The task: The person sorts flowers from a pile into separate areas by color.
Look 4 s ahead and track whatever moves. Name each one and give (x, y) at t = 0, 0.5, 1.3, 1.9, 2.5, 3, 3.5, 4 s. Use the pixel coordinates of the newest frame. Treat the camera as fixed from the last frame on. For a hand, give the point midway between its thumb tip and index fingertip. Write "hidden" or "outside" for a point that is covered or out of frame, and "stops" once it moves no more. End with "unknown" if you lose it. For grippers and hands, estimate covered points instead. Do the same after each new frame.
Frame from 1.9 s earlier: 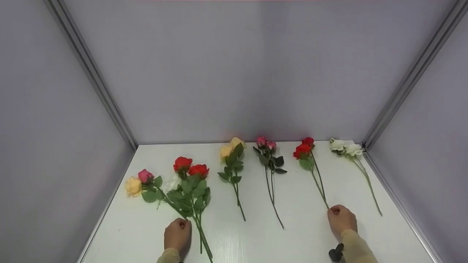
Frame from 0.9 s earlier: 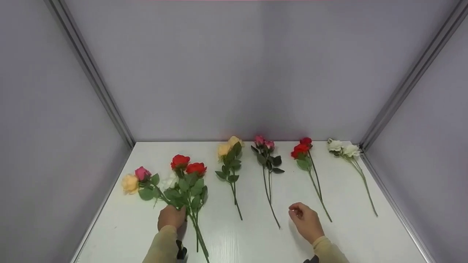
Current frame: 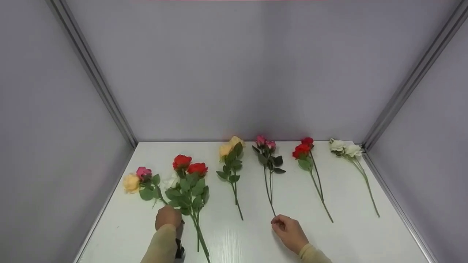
pink rose: (159, 191) (171, 173) (246, 177) (262, 176) (262, 172) (276, 156) (269, 156) (266, 161)
left hand: (174, 214) (191, 205) (252, 224) (256, 227) (250, 225) (191, 207) (192, 212) (191, 212)
right hand: (271, 224) (253, 223) (250, 217) (254, 217) (257, 215) (272, 193) (269, 184) (268, 185)

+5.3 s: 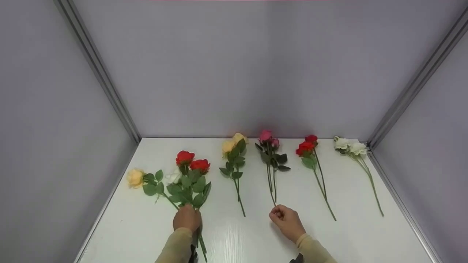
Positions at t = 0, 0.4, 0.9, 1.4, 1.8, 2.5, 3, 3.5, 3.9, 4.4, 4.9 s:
red rose: (192, 192) (191, 194) (186, 192) (195, 181) (212, 179) (227, 171) (232, 167) (271, 149) (304, 144) (315, 150) (317, 161)
left hand: (194, 213) (192, 212) (190, 207) (202, 202) (219, 202) (240, 201) (241, 203) (213, 206) (194, 211) (192, 214) (192, 214)
right hand: (269, 215) (269, 218) (266, 221) (261, 224) (254, 226) (252, 233) (261, 225) (291, 208) (321, 196) (331, 196) (330, 206)

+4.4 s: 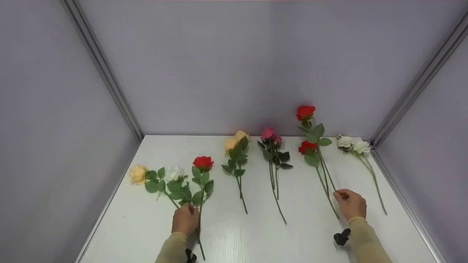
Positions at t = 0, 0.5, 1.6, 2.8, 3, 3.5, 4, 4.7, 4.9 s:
red rose: (318, 148) (320, 159) (321, 161) stops
white rose: (188, 200) (188, 200) (188, 200) (187, 203) (186, 203) (205, 198) (226, 193) (234, 189) (248, 177)
left hand: (194, 210) (194, 211) (194, 213) (190, 214) (192, 210) (213, 204) (239, 201) (245, 203) (236, 207)
right hand: (334, 193) (332, 204) (330, 204) (271, 218) (268, 221) (261, 225) (255, 234) (269, 229) (281, 222)

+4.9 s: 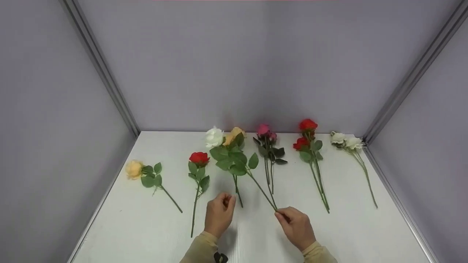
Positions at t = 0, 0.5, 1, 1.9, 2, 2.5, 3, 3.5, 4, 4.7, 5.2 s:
white rose: (244, 169) (297, 150) (359, 134) (357, 149) (357, 151) (356, 155) stops
red rose: (198, 188) (198, 188) (198, 188) (196, 185) (196, 185) (196, 185) (196, 184) (196, 185) (193, 185) (208, 190) (225, 171)
left hand: (232, 199) (192, 202) (192, 207) (190, 206) (190, 206) (190, 206) (190, 206) (189, 206) (189, 205) (206, 205) (234, 195)
right hand: (275, 214) (316, 199) (359, 185) (360, 186) (358, 187) (364, 193) (368, 195) (367, 192) (337, 182) (287, 195) (267, 204)

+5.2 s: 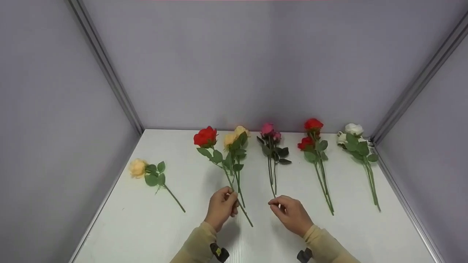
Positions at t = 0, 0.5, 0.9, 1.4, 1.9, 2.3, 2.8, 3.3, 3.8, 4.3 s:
red rose: (226, 172) (230, 175) (231, 176) (274, 149) (315, 140) (333, 148) (327, 161) (325, 163) stops
left hand: (236, 196) (251, 196) (250, 196) (198, 190) (170, 199) (169, 203) stops
right hand: (268, 205) (265, 212) (271, 209) (299, 192) (326, 186) (336, 189) (328, 196) (324, 198) stops

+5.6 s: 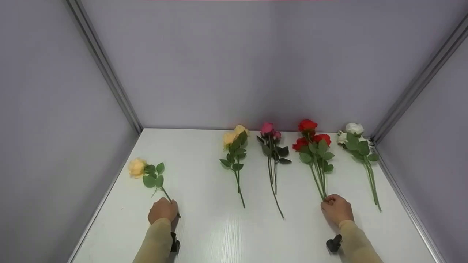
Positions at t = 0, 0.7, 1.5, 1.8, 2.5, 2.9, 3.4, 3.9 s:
yellow rose: (156, 180) (156, 180) (174, 173) (206, 161) (235, 153) (240, 146) (241, 148) (238, 150)
left hand: (169, 206) (169, 206) (186, 193) (214, 185) (245, 186) (238, 185) (236, 182) (239, 183)
right hand: (323, 202) (322, 199) (300, 193) (265, 198) (245, 201) (248, 188) (243, 182) (241, 187)

